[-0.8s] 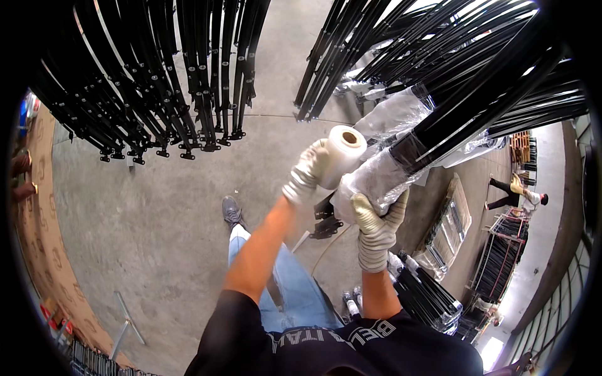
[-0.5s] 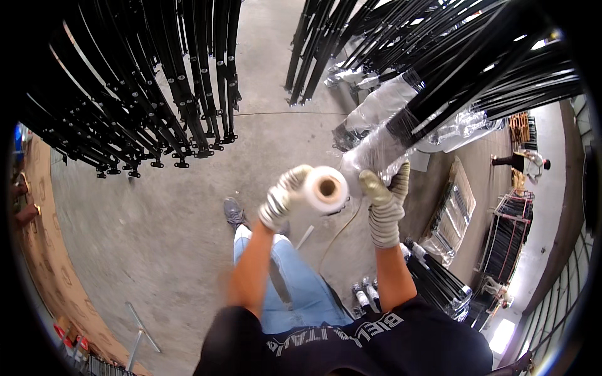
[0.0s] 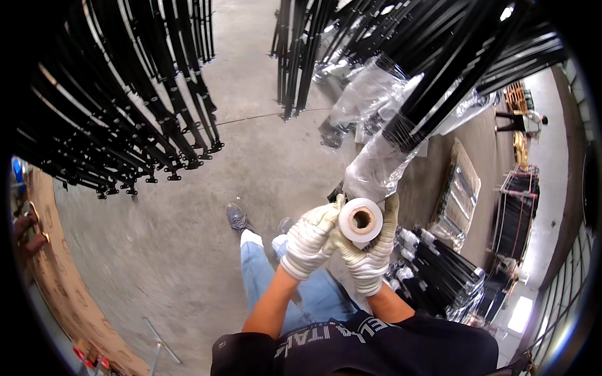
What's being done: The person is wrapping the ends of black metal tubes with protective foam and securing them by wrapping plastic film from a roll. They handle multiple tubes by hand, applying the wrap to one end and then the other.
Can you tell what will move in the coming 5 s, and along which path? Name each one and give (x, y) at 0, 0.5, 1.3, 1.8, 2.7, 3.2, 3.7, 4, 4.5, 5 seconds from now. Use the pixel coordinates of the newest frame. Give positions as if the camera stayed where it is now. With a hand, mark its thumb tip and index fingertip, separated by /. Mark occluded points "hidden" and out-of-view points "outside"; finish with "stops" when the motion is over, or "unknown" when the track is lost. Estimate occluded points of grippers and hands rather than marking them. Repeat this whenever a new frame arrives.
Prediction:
roll of clear plastic film: (360, 221) (317, 234) (383, 178) (366, 204) (324, 263) (291, 247) (266, 233) (270, 236) (265, 224) (261, 243)
bundle of black metal tubes with wrapped end: (421, 115) (480, 148) (368, 128) (264, 149) (377, 138) (419, 168) (250, 107) (405, 154) stops
left hand: (343, 234)/(341, 206) (339, 248)/(310, 219) (334, 165)/(351, 162) (256, 244)/(237, 217) (319, 210)/(308, 184) (352, 246)/(330, 196) (280, 240)/(270, 215) (282, 242)/(276, 217) (269, 237)/(260, 210) (270, 261)/(268, 218)
right hand: (336, 233)/(397, 193) (334, 271)/(366, 219) (365, 205)/(372, 170) (266, 219)/(248, 215) (321, 282)/(329, 237) (279, 216)/(262, 204) (265, 203)/(254, 199) (314, 227)/(309, 217) (278, 247)/(277, 238) (261, 263)/(268, 232)

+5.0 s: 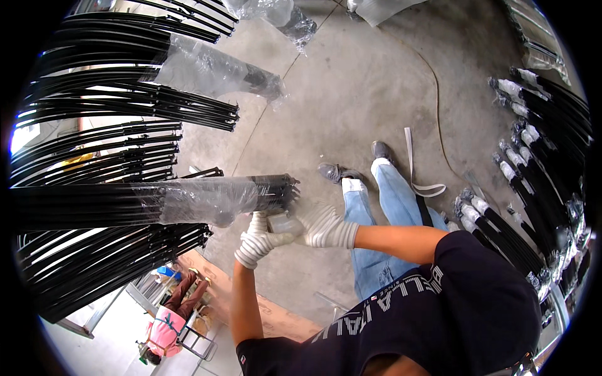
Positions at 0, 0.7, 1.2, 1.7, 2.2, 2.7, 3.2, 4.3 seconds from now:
roll of clear plastic film: (284, 224) (325, 235) (301, 216) (324, 206) (327, 207) (310, 221) (268, 233) (305, 145)
bundle of black metal tubes with wrapped end: (150, 203) (149, 209) (171, 176) (176, 138) (171, 152) (147, 196) (169, 190) (154, 212)
left hand: (293, 237)/(276, 201) (279, 202)/(265, 169) (276, 214)/(274, 202) (296, 195)/(301, 174) (292, 205)/(285, 178) (295, 251)/(275, 214) (288, 238)/(253, 222) (311, 206)/(298, 166)
right hand: (297, 237)/(292, 207) (323, 235)/(313, 201) (283, 220)/(276, 216) (341, 183)/(315, 193) (329, 210)/(329, 189) (309, 230)/(322, 186) (265, 167)/(266, 161) (306, 180)/(306, 134)

